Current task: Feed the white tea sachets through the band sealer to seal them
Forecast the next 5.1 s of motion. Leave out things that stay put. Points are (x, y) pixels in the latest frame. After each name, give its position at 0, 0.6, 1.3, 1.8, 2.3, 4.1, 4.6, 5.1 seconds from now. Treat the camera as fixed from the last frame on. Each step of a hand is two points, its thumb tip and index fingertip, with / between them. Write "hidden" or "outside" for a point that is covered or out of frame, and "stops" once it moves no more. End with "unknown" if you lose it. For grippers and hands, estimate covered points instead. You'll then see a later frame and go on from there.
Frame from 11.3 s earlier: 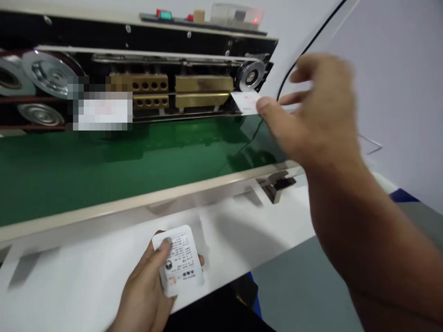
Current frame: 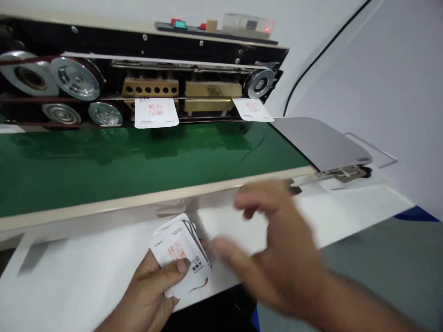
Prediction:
white tea sachet: hidden (216, 237) (224, 239) (298, 102) (249, 107) stops
white tea sachet: hidden hidden hidden hidden hidden (245, 239) (289, 103) (253, 105)
left hand: (187, 254)/(176, 226) (181, 235)/(176, 225) unknown
right hand: (215, 226)/(232, 197) (229, 240)/(228, 210) (232, 254)/(243, 216) (298, 107)/(299, 97) (226, 186)/(243, 165) (298, 238)/(256, 197) (288, 111)/(284, 108) (267, 134)/(280, 124)

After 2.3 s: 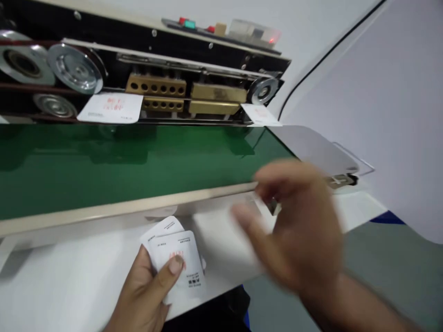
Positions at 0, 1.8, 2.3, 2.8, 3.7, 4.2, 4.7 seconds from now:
white tea sachet: hidden (258, 249) (289, 112) (260, 112) stops
white tea sachet: hidden hidden hidden hidden (379, 143) (291, 116) (269, 109)
right hand: (232, 192)/(251, 172) (310, 248)/(263, 204) (288, 119)/(284, 116) (273, 142)/(285, 132) (383, 137)/(424, 101) (292, 106)/(290, 111) (277, 129)/(289, 122)

